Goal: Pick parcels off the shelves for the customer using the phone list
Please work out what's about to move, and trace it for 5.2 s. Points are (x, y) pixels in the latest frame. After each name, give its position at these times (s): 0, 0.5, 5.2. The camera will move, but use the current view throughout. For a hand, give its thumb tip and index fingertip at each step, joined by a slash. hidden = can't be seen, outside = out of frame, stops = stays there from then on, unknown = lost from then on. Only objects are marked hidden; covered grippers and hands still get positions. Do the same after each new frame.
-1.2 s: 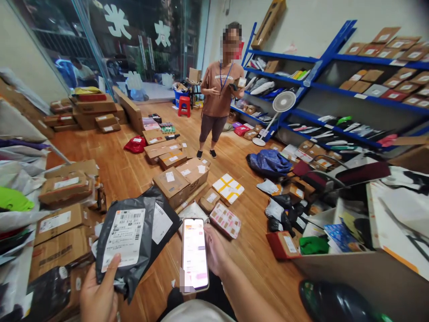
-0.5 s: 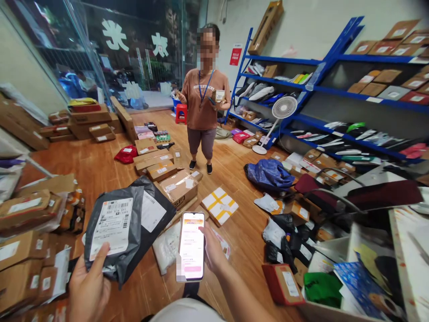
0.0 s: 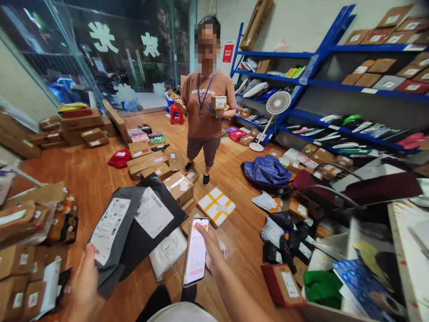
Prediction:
smartphone: (196, 250) (209, 253) hidden
bunch of grey and black mailer bags: (131, 228) (159, 217) hidden
left hand: (96, 246)/(100, 243) (119, 223)/(129, 222) (189, 84)/(189, 83)
right hand: (196, 222)/(194, 229) (221, 226)/(201, 232) unknown

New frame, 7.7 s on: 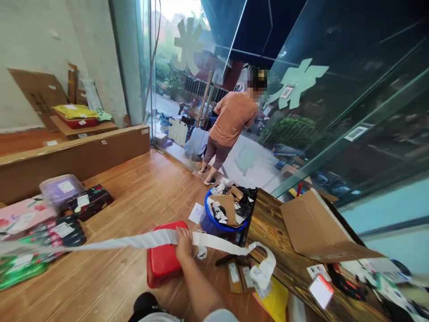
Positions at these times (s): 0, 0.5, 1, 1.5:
long strip of white numbered labels: (161, 238) outside hidden hidden
right hand: (176, 244)/(174, 228) (90, 228)/(93, 233) unknown

